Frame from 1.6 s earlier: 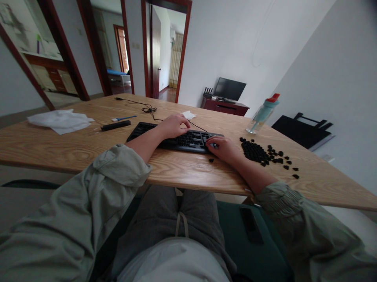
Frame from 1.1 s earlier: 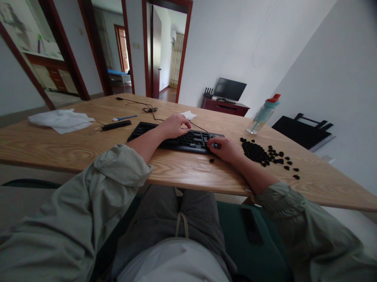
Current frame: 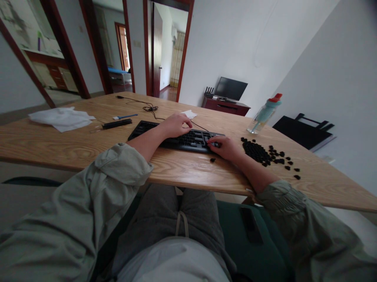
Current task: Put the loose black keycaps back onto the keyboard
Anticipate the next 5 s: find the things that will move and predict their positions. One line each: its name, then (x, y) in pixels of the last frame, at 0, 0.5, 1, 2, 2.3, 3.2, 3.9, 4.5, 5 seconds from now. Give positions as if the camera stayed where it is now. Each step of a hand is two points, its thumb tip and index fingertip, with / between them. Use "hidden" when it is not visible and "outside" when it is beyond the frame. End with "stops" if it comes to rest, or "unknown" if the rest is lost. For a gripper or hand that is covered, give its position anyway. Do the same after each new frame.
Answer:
left hand: (190, 129)/(192, 129) (190, 129)/(191, 129) (194, 136)/(195, 136) (200, 139)/(201, 139) (200, 139)/(201, 139) (200, 139)/(201, 139) (201, 143)/(203, 143) (197, 136)/(197, 135) (185, 124)/(183, 123)

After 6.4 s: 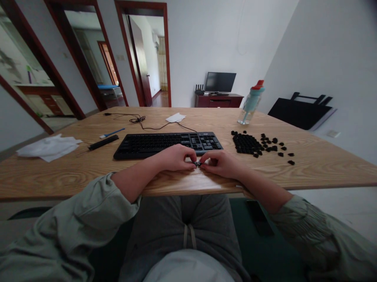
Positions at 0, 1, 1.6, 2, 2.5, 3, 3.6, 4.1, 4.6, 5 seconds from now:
black keycap: hidden hidden hidden (228, 134) (221, 149) hidden hidden hidden hidden hidden
black keycap: hidden hidden hidden hidden hidden hidden (274, 140) (275, 140) (267, 129) (251, 132)
left hand: (194, 167)/(195, 164) (160, 230)/(162, 214) stops
right hand: (203, 167)/(201, 166) (270, 141)/(272, 141) (253, 133)/(255, 136) (228, 132)/(225, 134) (223, 151)/(219, 151) (271, 141)/(271, 141) (270, 136)/(270, 137) (276, 142)/(273, 142) (268, 128)/(263, 132) (253, 132)/(247, 134)

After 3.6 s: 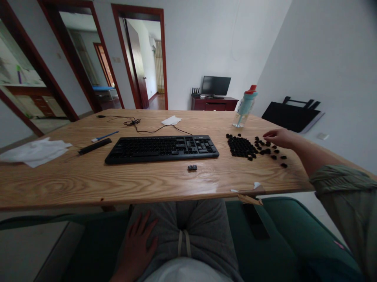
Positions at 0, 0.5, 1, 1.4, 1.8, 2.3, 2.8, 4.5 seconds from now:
black keycap: (268, 143) (268, 143) (260, 132) (245, 136) (258, 140) hidden hidden hidden
black keycap: hidden hidden hidden hidden hidden (284, 150) (247, 134) hidden
right hand: (264, 139)/(264, 140) (269, 145)/(267, 145) (261, 131)/(257, 136) (246, 136)/(241, 138) (259, 144)/(260, 144) (278, 147)/(279, 148) (244, 135)/(242, 137) (268, 145)/(261, 147)

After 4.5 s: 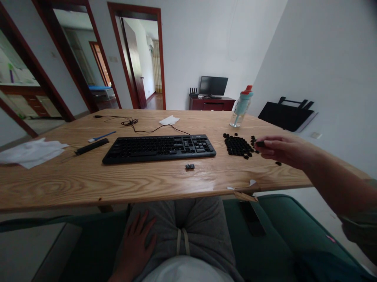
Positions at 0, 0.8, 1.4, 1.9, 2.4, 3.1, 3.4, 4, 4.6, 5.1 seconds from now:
black keycap: (260, 144) (263, 165) (266, 163) stops
black keycap: hidden hidden (258, 152) (245, 150) (233, 169) (254, 165) stops
black keycap: hidden hidden hidden hidden (263, 149) (263, 149) (261, 150) (256, 146) (229, 134) (186, 153)
right hand: (262, 143)/(256, 146) (266, 167)/(264, 167) (259, 154)/(259, 155) (245, 151)/(235, 145) (236, 171)/(232, 171) (265, 149)/(264, 149) (261, 151)/(260, 152) (254, 147)/(249, 148) (230, 135)/(230, 130) (193, 155)/(188, 155)

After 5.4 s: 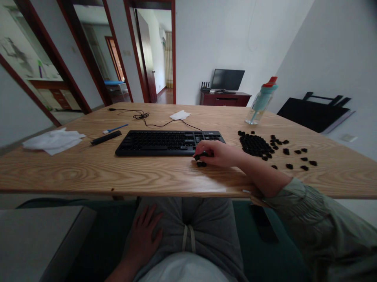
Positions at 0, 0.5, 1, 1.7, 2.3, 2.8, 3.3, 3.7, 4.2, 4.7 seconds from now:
black keycap: (197, 157) (208, 139) (209, 130) (208, 132) (209, 130) (211, 130) (217, 136) stops
left hand: (158, 228)/(161, 214) (170, 221)/(187, 217) (210, 134)/(208, 131) (209, 130)/(205, 128) (211, 130)/(207, 130) (211, 131)/(210, 131) (201, 124)/(200, 123) (199, 125)/(199, 123) stops
right hand: (202, 159)/(196, 156) (206, 144)/(207, 139) (208, 136)/(208, 131) (208, 137)/(207, 131) (214, 132)/(209, 126) (212, 132)/(209, 129) (216, 133)/(216, 134) (214, 136)/(216, 138) stops

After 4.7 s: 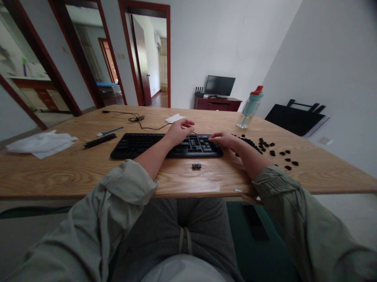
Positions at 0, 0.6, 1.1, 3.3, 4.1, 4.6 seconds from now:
left hand: (194, 129)/(194, 126) (193, 129)/(195, 126) (187, 126)/(188, 123) (167, 247)/(179, 237) (148, 237)/(150, 221) (148, 237)/(150, 221)
right hand: (207, 140)/(209, 142) (209, 141)/(209, 142) (209, 142)/(209, 141) (225, 235)/(224, 215) (274, 183)/(263, 175) unknown

